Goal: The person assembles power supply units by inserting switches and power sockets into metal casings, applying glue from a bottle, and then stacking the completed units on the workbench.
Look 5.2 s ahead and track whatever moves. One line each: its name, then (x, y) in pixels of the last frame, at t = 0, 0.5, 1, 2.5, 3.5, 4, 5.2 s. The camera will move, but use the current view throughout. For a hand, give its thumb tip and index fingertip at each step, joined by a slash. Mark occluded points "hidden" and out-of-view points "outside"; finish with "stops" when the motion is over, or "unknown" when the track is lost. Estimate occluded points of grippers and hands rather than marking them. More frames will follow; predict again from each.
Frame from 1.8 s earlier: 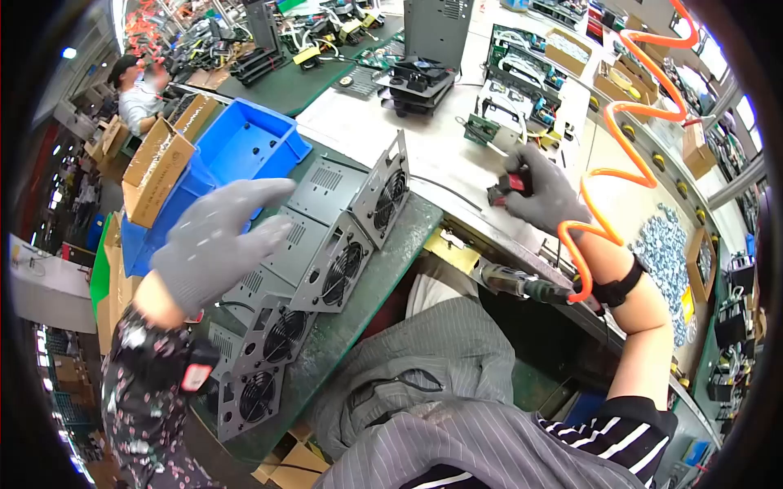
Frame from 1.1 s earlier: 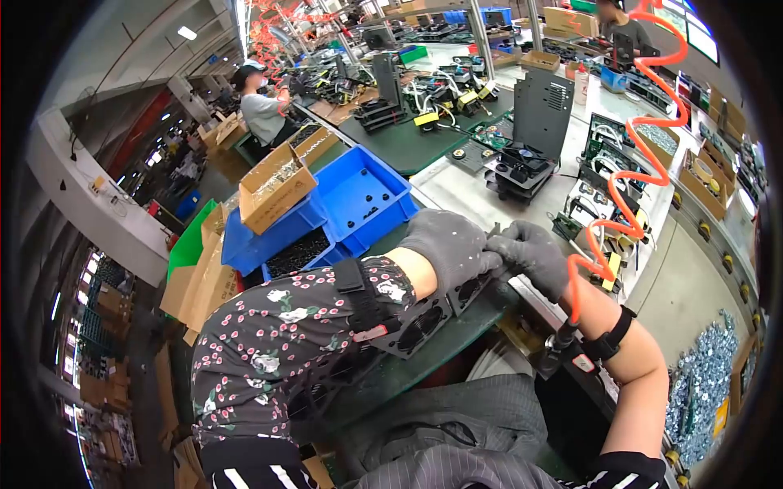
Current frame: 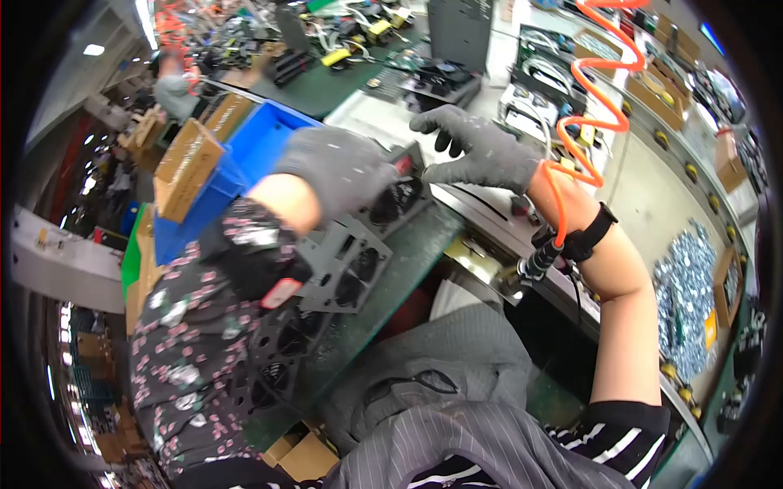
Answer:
gray metal casing with fan: (336, 263) (336, 263) (336, 263) (353, 275) (336, 258) stops
red rocker switch: hidden hidden (558, 216) hidden (347, 244) stops
red rocker switch: hidden (538, 215) (538, 215) hidden hidden (628, 239) hidden
left hand: (388, 174)/(360, 180) (318, 210)/(306, 202) (284, 251)/(277, 243) (354, 257)/(318, 259) (261, 280)/(254, 280) (244, 317)/(244, 310) (281, 327)/(255, 321)
right hand: (427, 177)/(420, 134) (554, 205)/(561, 193) (557, 228)/(568, 209) (357, 230)/(365, 217) (535, 220)/(545, 210) (642, 243)/(638, 228) (288, 298)/(275, 280)

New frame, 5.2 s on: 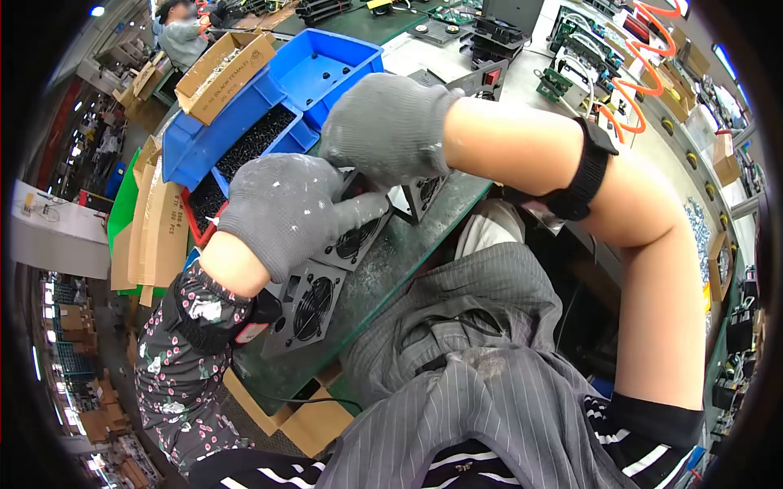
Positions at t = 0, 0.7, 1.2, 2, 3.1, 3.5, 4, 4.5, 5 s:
gray metal casing with fan: (471, 83) (471, 83) (471, 83) (471, 83) (471, 83) (471, 83) (428, 105) (453, 110) (441, 109)
gray metal casing with fan: (352, 235) (334, 213) (334, 213) (334, 213) (334, 213) (334, 213) (334, 213) (334, 213) (332, 224)
gray metal casing with fan: (300, 308) (300, 308) (300, 308) (304, 299) (261, 277) (261, 280) (299, 279) (301, 292) (302, 300)
red rocker switch: (492, 77) (492, 77) (492, 77) (492, 77) hidden hidden hidden hidden (507, 92)
red rocker switch: hidden (354, 190) (354, 190) (354, 190) (354, 190) (354, 190) (354, 190) (354, 190) (382, 224)
red rocker switch: (564, 144) (564, 144) (564, 143) (563, 185) (303, 275) (310, 286) (318, 298) (318, 307) (347, 349)
left hand: (370, 206)/(325, 206) (284, 187)/(257, 212) (317, 197)/(301, 207) (297, 300)/(281, 292) (305, 304)/(276, 311) (300, 302)/(273, 322) (318, 317)/(276, 289) (274, 261)/(275, 227) (343, 284)/(342, 259)
right hand: (374, 179)/(358, 159) (682, 85)/(664, 64) (563, 149)/(563, 134) (546, 205)/(564, 142) (313, 275)/(278, 246) (310, 268)/(289, 242) (434, 91)/(444, 79) (528, 57)/(516, 49) (493, 80)/(472, 97)

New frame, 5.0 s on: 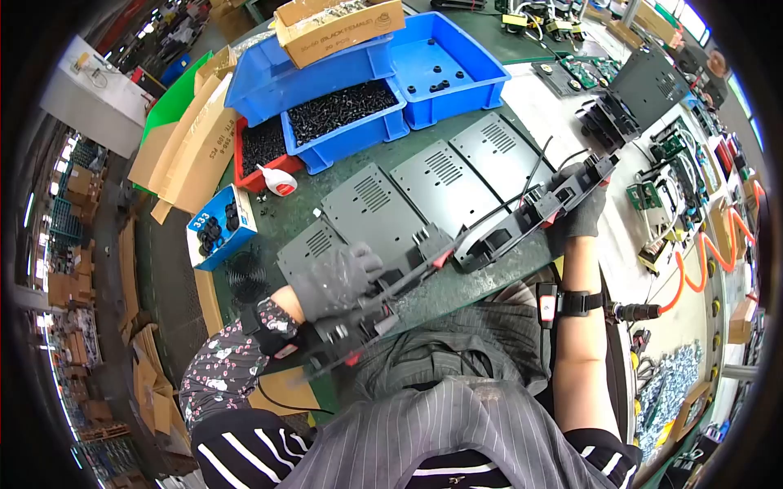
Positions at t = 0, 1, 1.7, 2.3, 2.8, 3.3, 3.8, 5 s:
gray metal casing with fan: (538, 165) (488, 154) stops
gray metal casing with fan: (328, 293) (343, 312) stops
red rocker switch: (352, 358) hidden hidden hidden hidden hidden (363, 386) (363, 386)
bunch of black cable glands: hidden hidden hidden hidden hidden (217, 226) (371, 211) (390, 216)
left hand: (376, 295)/(384, 270) (200, 235)/(195, 222) (225, 230)/(212, 220) (213, 223)/(213, 209) (210, 219)/(208, 208) (218, 228)/(217, 220) (356, 220)/(356, 195) (206, 219)/(205, 210)
right hand: (599, 164)/(574, 171) (601, 198)/(579, 181) (592, 202)/(591, 186) (586, 203)/(587, 187) (588, 200)/(578, 193) (587, 200)/(570, 191) (587, 202)/(568, 193) (402, 232)/(402, 201)

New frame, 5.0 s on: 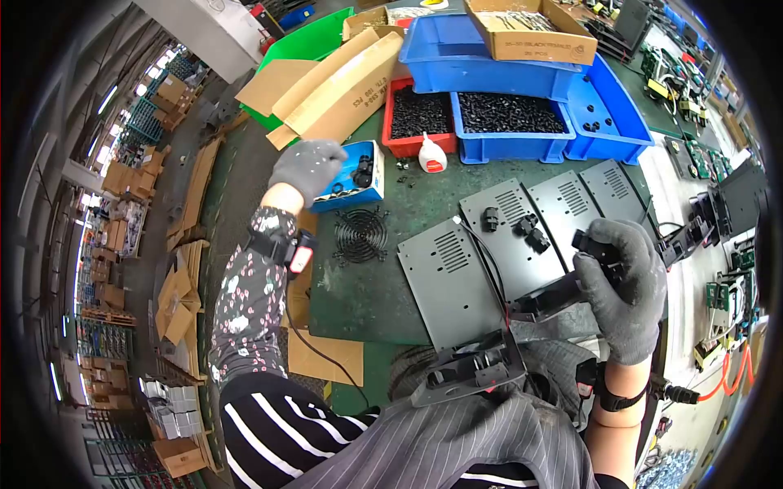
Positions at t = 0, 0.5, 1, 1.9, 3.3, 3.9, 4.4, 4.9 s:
gray metal casing with fan: (636, 208) (636, 208) (636, 208) (636, 208) (636, 208) (636, 208) (636, 208) (672, 243)
black plastic cable gland: (590, 244) (594, 241) (595, 241) (593, 241) (626, 248) (668, 289) (696, 277) (693, 259)
black plastic lock nut: hidden hidden hidden hidden (454, 239) (474, 228) (674, 222) hidden
left hand: (344, 162)/(343, 153) (349, 184)/(344, 170) (337, 187)/(344, 171) (344, 186)/(349, 173) (452, 242)/(453, 244) (465, 234)/(472, 231) (675, 227)/(668, 223) (681, 244)/(680, 240)
right hand: (587, 259)/(599, 234) (591, 261)/(603, 232) (591, 262)/(605, 231) (589, 262)/(603, 232) (618, 269)/(641, 229) (658, 303)/(680, 277) (692, 278)/(699, 272) (690, 262)/(695, 252)

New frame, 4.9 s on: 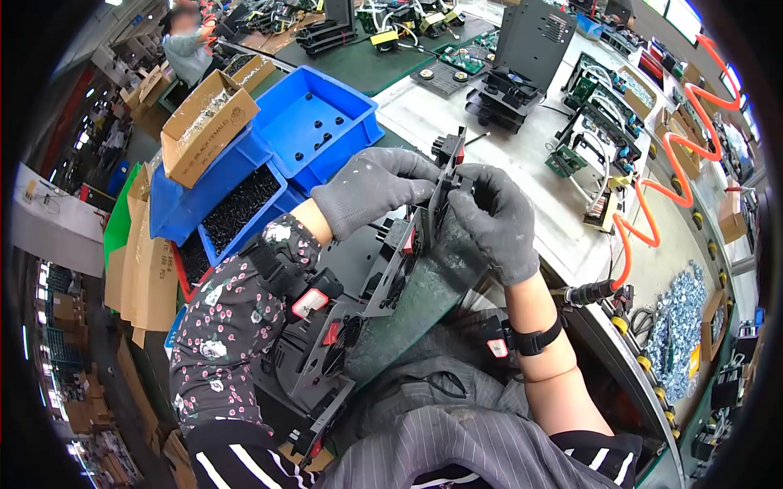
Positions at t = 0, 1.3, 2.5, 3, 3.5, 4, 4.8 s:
gray metal casing with fan: (440, 183) (457, 191) (452, 194) (448, 191) (427, 177) (420, 176) (398, 183)
left hand: (430, 188)/(435, 180) (427, 183)/(443, 165) (446, 175)/(452, 174) (436, 177)/(446, 172) (432, 180)/(441, 179) (442, 178)/(445, 173) (248, 244)/(253, 210)
right hand: (456, 194)/(462, 173) (464, 171)/(459, 206) (448, 188)/(463, 182) (449, 190)/(459, 171) (443, 198)/(462, 171) (441, 188)/(453, 180) (453, 187)/(462, 161)

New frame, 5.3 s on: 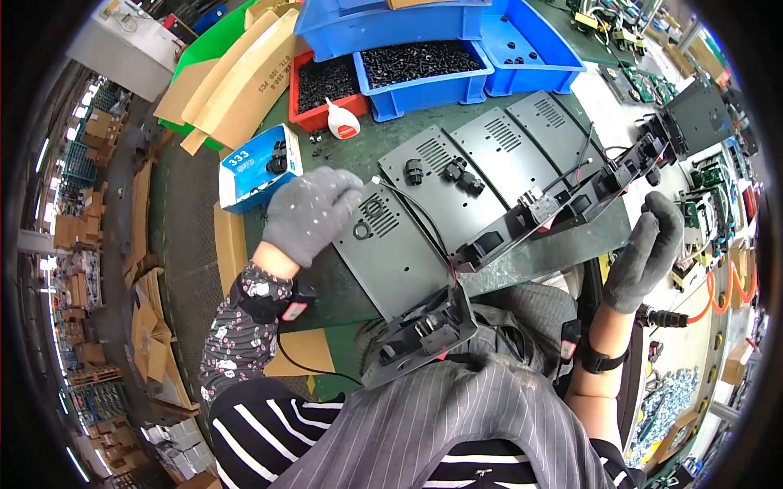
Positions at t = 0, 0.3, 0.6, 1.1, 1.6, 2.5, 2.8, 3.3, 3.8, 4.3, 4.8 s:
gray metal casing with fan: (520, 165) (520, 165) (520, 165) (520, 165) (520, 165) (520, 165) (538, 198) (543, 206) (544, 207) (534, 196) (531, 184)
black plastic cable gland: (414, 171) (414, 171) (414, 171) (437, 147) (631, 222) (603, 219) (603, 212) (602, 217) (603, 217) (604, 213) (595, 212)
black plastic lock nut: (362, 230) (368, 225) (375, 221) hidden hidden hidden hidden hidden hidden (585, 188) (592, 190)
left hand: (352, 193)/(352, 183) (375, 220)/(372, 213) (374, 220)/(368, 212) (457, 163)/(449, 151) (444, 225)/(443, 195) (546, 151)/(540, 149) (590, 193)/(588, 191) (597, 197)/(588, 194) (601, 193)/(586, 193) (588, 200)/(589, 193) (601, 202)/(597, 189)
right hand: (649, 213)/(655, 193) (607, 217)/(611, 198) (588, 182)/(590, 163) (557, 197)/(565, 160) (626, 235)/(649, 220) (601, 227)/(617, 210) (603, 217)/(616, 203) (603, 211)/(609, 208) (599, 215)/(611, 209) (611, 214)/(609, 216) (604, 215)/(592, 228)

